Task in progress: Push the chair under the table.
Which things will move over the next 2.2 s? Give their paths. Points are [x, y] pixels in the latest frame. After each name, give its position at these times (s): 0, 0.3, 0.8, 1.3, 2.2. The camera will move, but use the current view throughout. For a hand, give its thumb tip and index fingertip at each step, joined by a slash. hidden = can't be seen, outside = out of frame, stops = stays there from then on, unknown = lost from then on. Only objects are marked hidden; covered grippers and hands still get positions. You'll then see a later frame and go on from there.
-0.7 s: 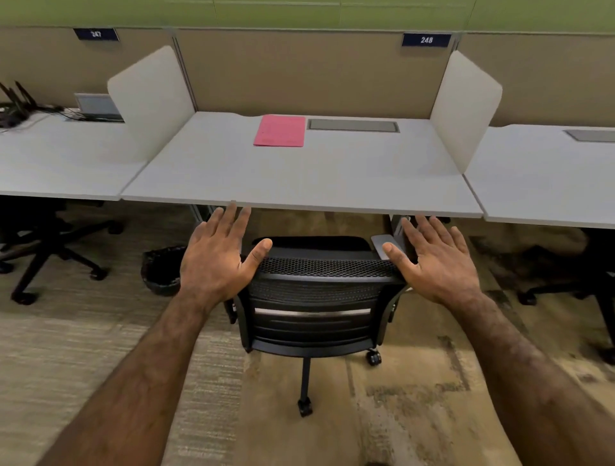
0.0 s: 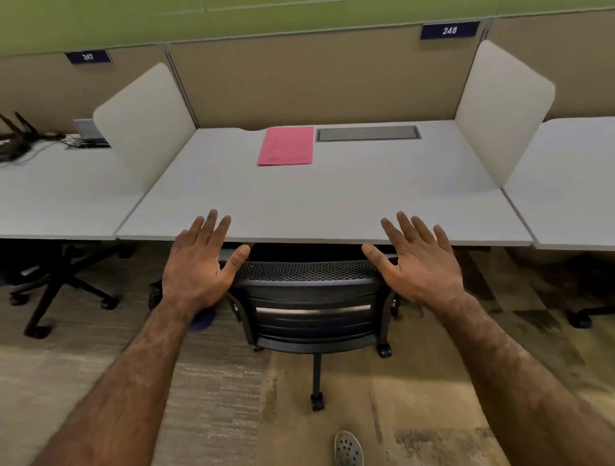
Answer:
black mesh office chair: [313, 300] [308, 263] [300, 240] [283, 230] [273, 241]
left hand: [242, 248]/[226, 214] [236, 217]/[221, 194] [235, 192]/[223, 176] [234, 183]/[225, 172] [235, 177]/[223, 169]
right hand: [371, 249]/[386, 215] [349, 221]/[361, 205] [337, 195]/[353, 186] [332, 183]/[349, 177] [320, 176]/[342, 169]

